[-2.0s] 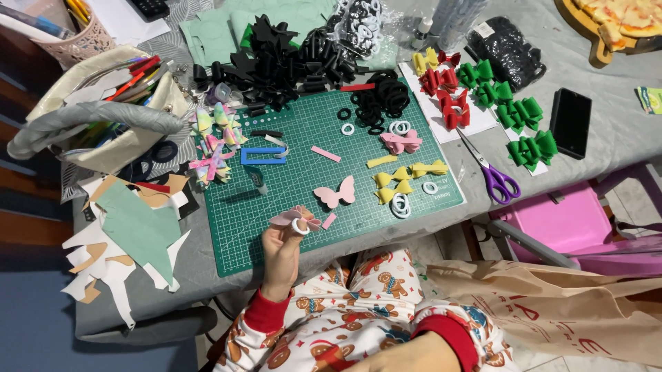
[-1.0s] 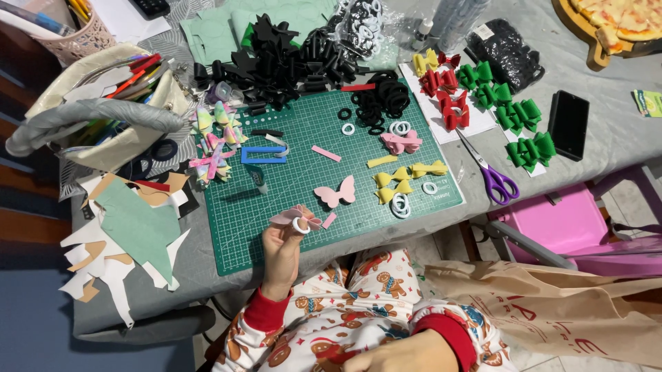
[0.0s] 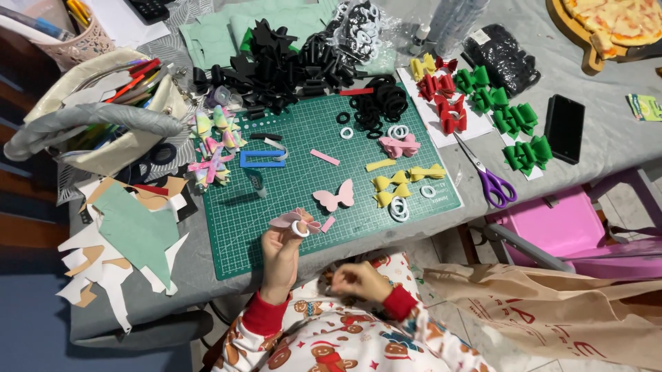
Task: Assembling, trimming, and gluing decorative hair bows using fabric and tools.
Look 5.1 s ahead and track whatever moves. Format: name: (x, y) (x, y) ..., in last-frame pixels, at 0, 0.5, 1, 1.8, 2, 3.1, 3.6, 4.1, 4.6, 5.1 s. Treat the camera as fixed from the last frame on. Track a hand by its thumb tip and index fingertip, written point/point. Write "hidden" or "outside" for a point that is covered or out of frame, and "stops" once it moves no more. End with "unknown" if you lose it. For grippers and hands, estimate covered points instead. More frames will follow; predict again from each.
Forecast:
right hand: (334, 289)/(335, 284) (333, 264)/(339, 245) stops

